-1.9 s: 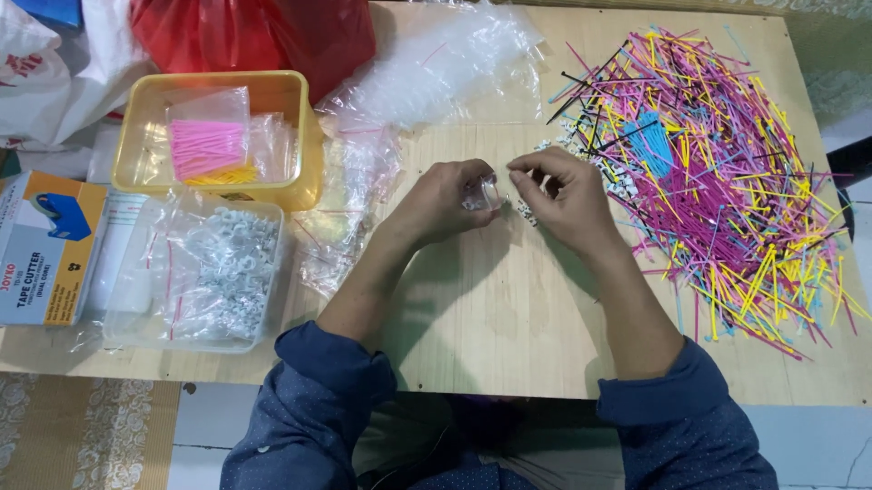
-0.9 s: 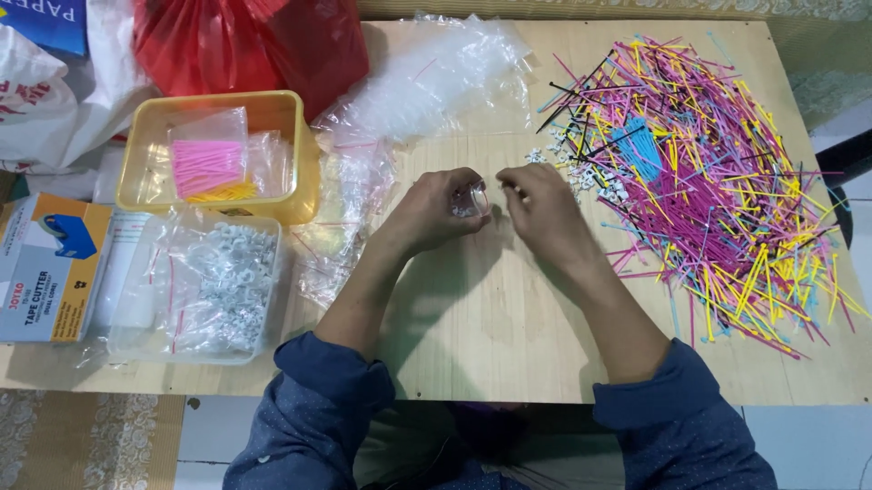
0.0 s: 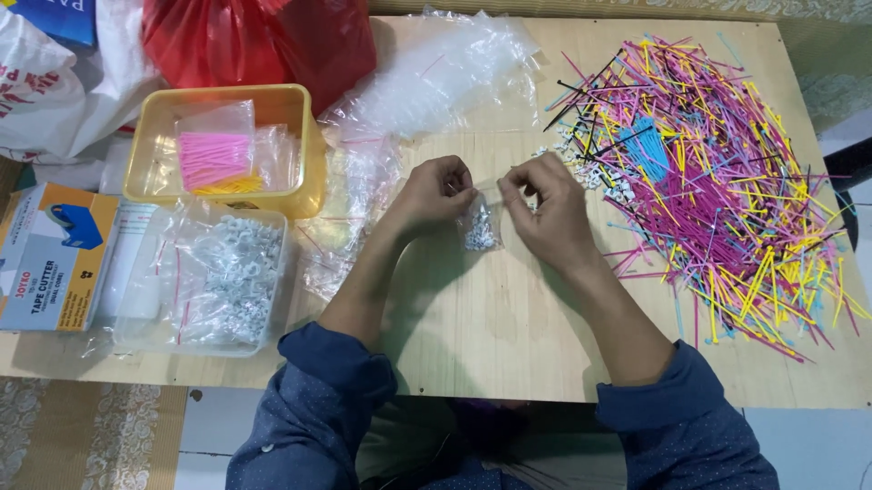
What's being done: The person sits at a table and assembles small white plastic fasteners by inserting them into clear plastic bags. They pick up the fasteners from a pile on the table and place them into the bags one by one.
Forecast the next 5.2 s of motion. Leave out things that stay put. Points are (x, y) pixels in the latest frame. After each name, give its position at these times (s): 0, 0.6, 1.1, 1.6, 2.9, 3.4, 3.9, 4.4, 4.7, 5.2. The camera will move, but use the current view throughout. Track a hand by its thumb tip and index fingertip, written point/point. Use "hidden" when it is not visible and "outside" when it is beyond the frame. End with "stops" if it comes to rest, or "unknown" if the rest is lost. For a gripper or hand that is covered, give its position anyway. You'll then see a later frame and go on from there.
small clear plastic bag of fasteners: (481, 222) (468, 211) (459, 213) (439, 249) hidden hidden hidden hidden hidden hidden
small bunch of white plastic fasteners: hidden hidden hidden hidden (506, 207) (502, 219) (511, 225) (499, 229) (497, 237) (493, 240)
left hand: (471, 195)/(470, 188) (461, 185)/(466, 167) (445, 185)/(443, 161) (413, 233)/(409, 210) (458, 238)/(453, 204) (478, 226)/(486, 214) (488, 235)/(494, 222) (482, 238)/(491, 213) (478, 244)/(488, 229) (467, 237)/(480, 212)
right hand: (504, 180)/(508, 185) (461, 234)/(474, 175) (451, 235)/(461, 179) (442, 263)/(431, 220) (509, 221)/(518, 189) (520, 212)/(512, 204) (532, 208)/(526, 202) (512, 230)/(507, 222) (511, 237)/(506, 230) (509, 244)/(502, 229)

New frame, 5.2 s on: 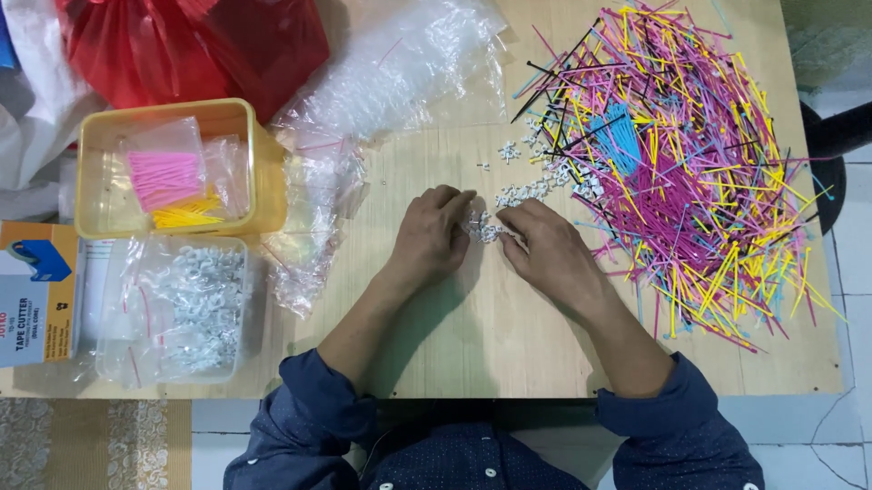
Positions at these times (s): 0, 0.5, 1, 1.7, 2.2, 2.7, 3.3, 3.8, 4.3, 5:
small bunch of white plastic fasteners: (486, 229) (480, 236) (480, 243) (485, 242) (485, 242) (483, 238) (474, 243) stops
left hand: (459, 227)/(473, 198) (469, 245)/(482, 217) (480, 262)/(477, 230) (470, 215)/(492, 198) (469, 218)/(489, 200) (459, 262)/(473, 218) (462, 263)/(471, 227) (453, 256)/(461, 223) (453, 227)/(465, 203) (448, 261)/(466, 225)
right hand: (504, 237)/(496, 219) (493, 240)/(489, 223) (511, 239)/(494, 219) (517, 214)/(512, 204) (516, 217)/(507, 206) (510, 254)/(493, 218) (486, 264)/(477, 234) (481, 261)/(474, 233) (527, 221)/(523, 208) (494, 257)/(482, 229)

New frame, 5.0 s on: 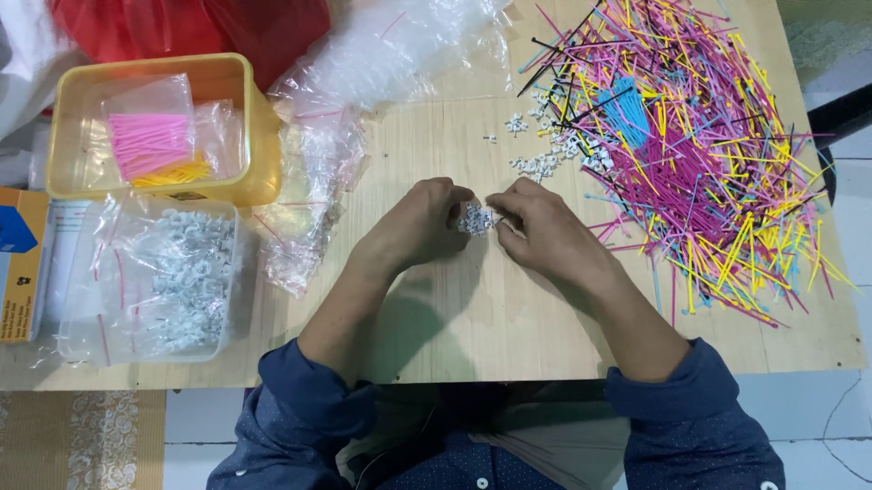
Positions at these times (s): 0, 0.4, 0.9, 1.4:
left hand: (453, 238)/(471, 202) (463, 243)/(471, 203) (455, 190)/(465, 162) (480, 152)/(495, 138)
right hand: (503, 229)/(490, 202) (498, 235)/(491, 204) (540, 177)/(535, 159) (546, 170)/(543, 157)

